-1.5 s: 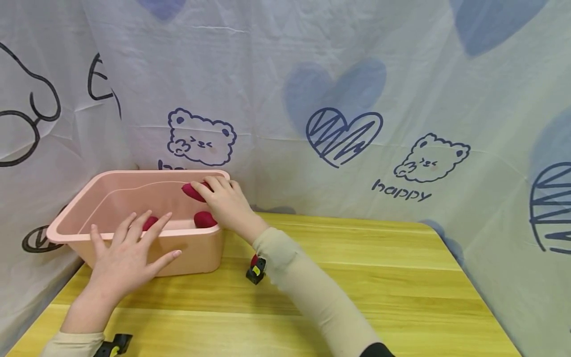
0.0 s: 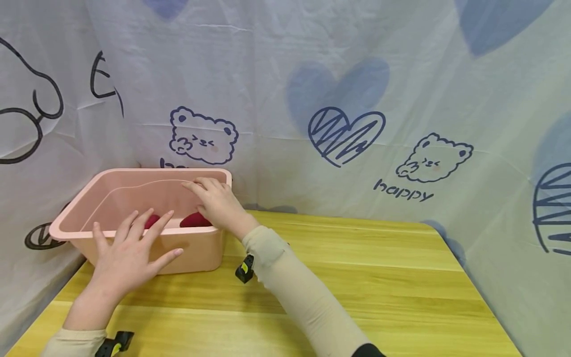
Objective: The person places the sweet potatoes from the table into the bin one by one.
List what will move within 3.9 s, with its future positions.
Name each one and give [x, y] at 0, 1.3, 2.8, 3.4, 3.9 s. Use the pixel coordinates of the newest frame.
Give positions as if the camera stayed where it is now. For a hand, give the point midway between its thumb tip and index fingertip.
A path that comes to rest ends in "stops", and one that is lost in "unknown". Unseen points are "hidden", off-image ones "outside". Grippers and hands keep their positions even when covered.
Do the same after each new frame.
right hand: [193, 193] [200, 191] [232, 208] [243, 232] [248, 245]

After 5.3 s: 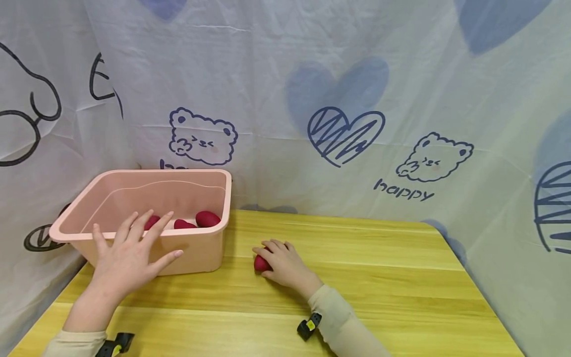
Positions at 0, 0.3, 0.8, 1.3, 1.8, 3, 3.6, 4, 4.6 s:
dark red sweet potato: [264, 263] [264, 262] [264, 259] [262, 259] [262, 257] [262, 242] [261, 233] [261, 225] [257, 209]
right hand: [256, 257] [258, 257] [258, 255] [260, 253] [261, 251] [260, 238] [259, 230] [259, 221] [255, 206]

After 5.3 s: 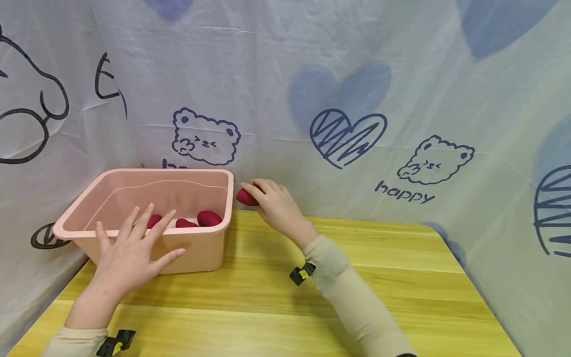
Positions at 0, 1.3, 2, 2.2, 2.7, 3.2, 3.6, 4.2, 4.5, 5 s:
dark red sweet potato: [249, 196] [200, 195] [189, 195] [187, 196] [187, 197] [187, 200] [186, 225] stops
right hand: [249, 194] [202, 192] [195, 189] [192, 190] [191, 191] [189, 192] [190, 193] [191, 192] [193, 191] [201, 192]

